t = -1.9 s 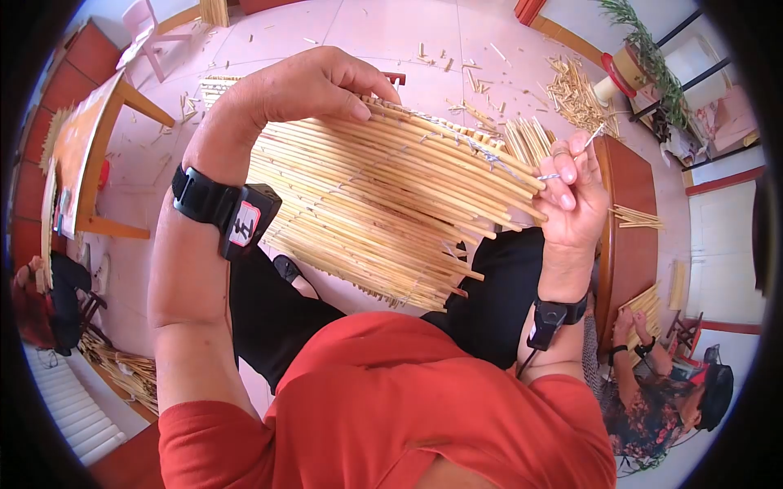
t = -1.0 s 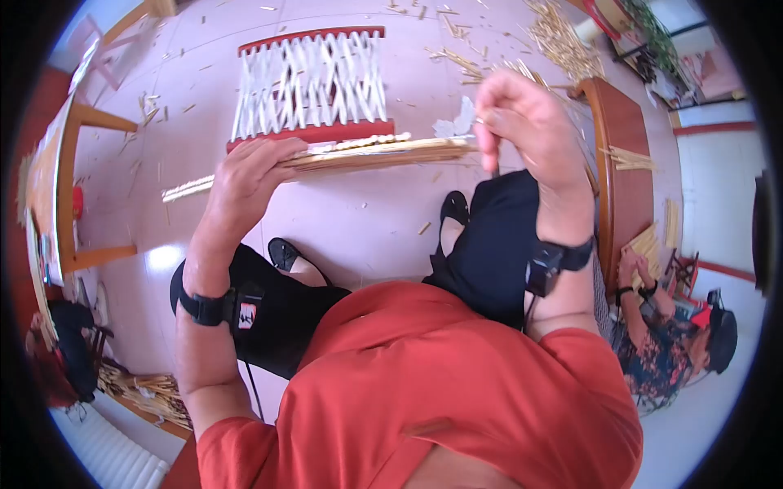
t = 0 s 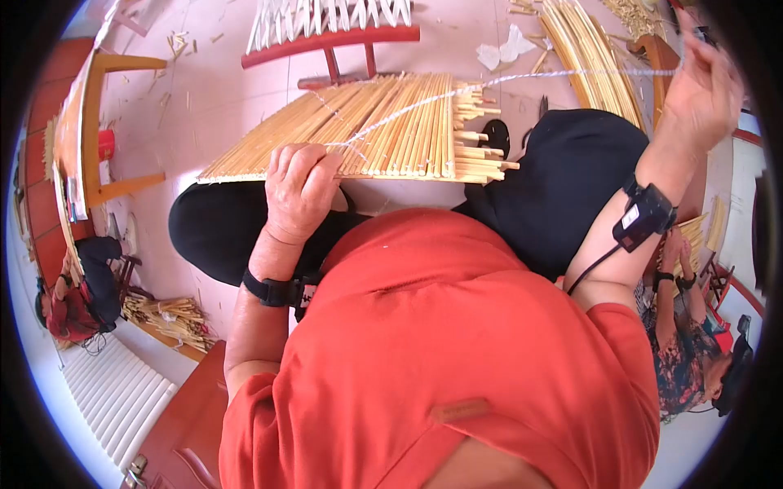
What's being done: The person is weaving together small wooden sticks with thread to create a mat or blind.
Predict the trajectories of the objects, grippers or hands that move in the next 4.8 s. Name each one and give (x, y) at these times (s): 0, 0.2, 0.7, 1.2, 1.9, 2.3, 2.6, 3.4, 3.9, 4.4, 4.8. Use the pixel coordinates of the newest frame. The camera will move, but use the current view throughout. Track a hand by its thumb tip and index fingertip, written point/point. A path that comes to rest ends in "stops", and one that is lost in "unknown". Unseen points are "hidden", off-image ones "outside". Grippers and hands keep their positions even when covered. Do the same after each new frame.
woven wooden stick mat: (367, 128) (368, 141) (348, 142) (328, 132) (445, 7) outside outside hidden hidden hidden hidden
white thread with needle: (502, 79) (417, 139) (368, 162) (360, 130) hidden hidden hidden hidden (88, 86) (122, 225) (288, 410)
left hand: (335, 172)/(336, 153) (340, 191)/(345, 178) (349, 200)/(344, 180) (303, 171)/(306, 154) unknown

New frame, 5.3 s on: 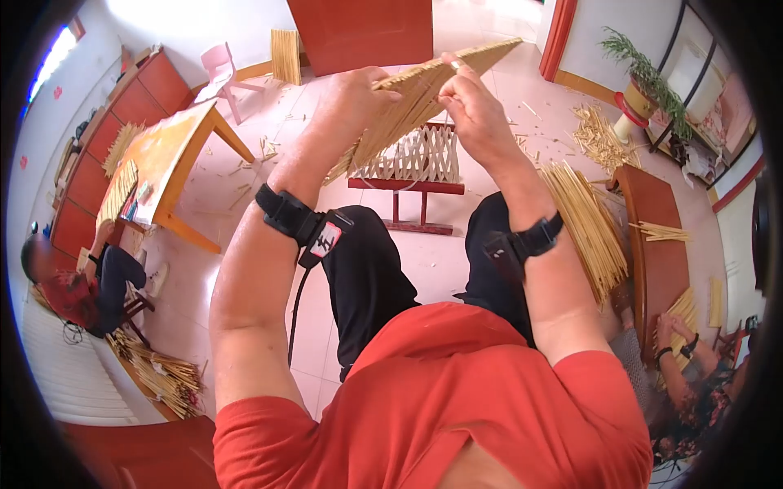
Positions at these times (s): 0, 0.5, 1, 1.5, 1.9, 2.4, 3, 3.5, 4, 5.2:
woven wooden stick mat: (406, 104) (404, 126) (401, 134) (425, 122) (469, 93) (450, 86) (440, 69) (440, 72) (441, 73) (451, 71)
white thread with needle: (411, 201) (380, 187) (360, 179) (424, 176) (446, 151) (464, 131) (440, 81) (432, 77) (431, 79) (434, 86)
left hand: (397, 96)/(386, 80) (352, 196)/(353, 191) (338, 194)/(347, 194) (381, 223)/(392, 197) (450, 153)/(447, 113) (405, 95)/(396, 81) (400, 75)/(392, 63) (399, 75)/(394, 62) (400, 75)/(395, 62) (412, 90)/(414, 72)
right hand: (448, 98)/(448, 99) (454, 110)/(456, 113) (462, 121)/(467, 127) (465, 124)/(468, 127) (461, 120)/(463, 120) (470, 95)/(472, 100) (459, 94)/(449, 89) (446, 93)/(438, 78) (447, 94)/(438, 84) (445, 91)/(438, 85)

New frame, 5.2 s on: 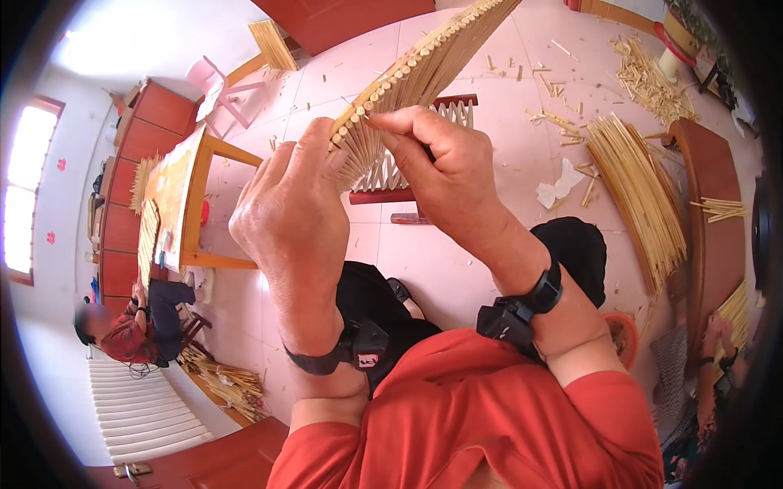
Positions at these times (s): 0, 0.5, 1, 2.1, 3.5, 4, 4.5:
woven wooden stick mat: (398, 88) (417, 100) (437, 138) (429, 198) (425, 194) (429, 195) (422, 191)
white thread with needle: (371, 132) (393, 157) (434, 244) hidden hidden hidden hidden
left hand: (332, 156)/(324, 123) (327, 172)/(325, 145) (368, 243)/(370, 228) (394, 232)/(408, 231) (401, 233)/(407, 235) (398, 233)/(404, 232) (392, 232)/(398, 231)
right hand: (393, 136)/(380, 124) (409, 118)/(411, 119) (449, 181)/(437, 161) (425, 239)/(422, 233) (415, 242)/(412, 242) (424, 229)/(418, 220) (408, 238)/(406, 237)

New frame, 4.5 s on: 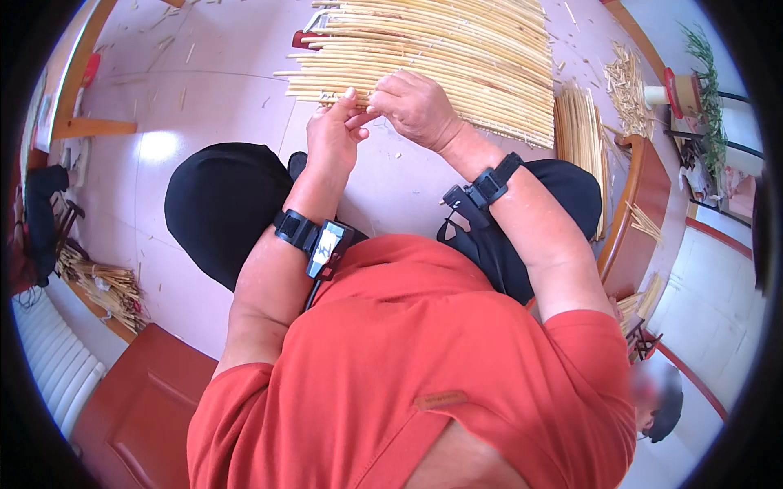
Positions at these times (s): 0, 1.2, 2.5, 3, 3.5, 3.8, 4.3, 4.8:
woven wooden stick mat: (428, 55) (459, 50) stops
white thread with needle: hidden (400, 89) (387, 42) (371, 63) (385, 56) (414, 57) (389, 74) (386, 75)
left hand: (351, 93)/(356, 95) (393, 102)/(391, 101) (346, 63)/(347, 54) (388, 126)/(388, 125) (374, 112)/(374, 103) (386, 106)/(384, 98) (379, 94)/(375, 89) (382, 93)/(377, 89)
right hand: (380, 108)/(380, 105) (426, 110)/(441, 52) (427, 107)/(434, 58) (426, 106)/(434, 57) (412, 97)/(413, 92) (478, 29)/(488, 28) (407, 163)/(396, 142) (398, 146)/(373, 110)

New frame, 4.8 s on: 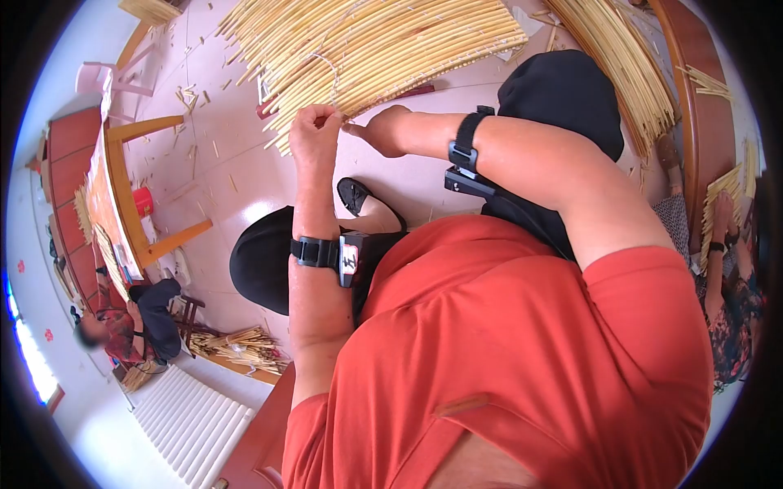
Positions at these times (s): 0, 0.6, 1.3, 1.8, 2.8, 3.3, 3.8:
white thread with needle: (335, 95) (343, 113) (350, 121) (350, 123) (328, 110) (337, 114) (319, 76)
left hand: (337, 115)/(332, 113) (333, 113)/(329, 112) (363, 133)/(363, 135) (360, 137)/(364, 139) (329, 148)/(328, 147) (306, 103)/(311, 107) (321, 124)/(313, 121)
right hand: (390, 143)/(353, 125) (411, 158)/(374, 146) (427, 169)/(384, 158) (374, 97)/(330, 90) (376, 100)/(330, 65) (347, 107)/(332, 51) (353, 94)/(333, 52)

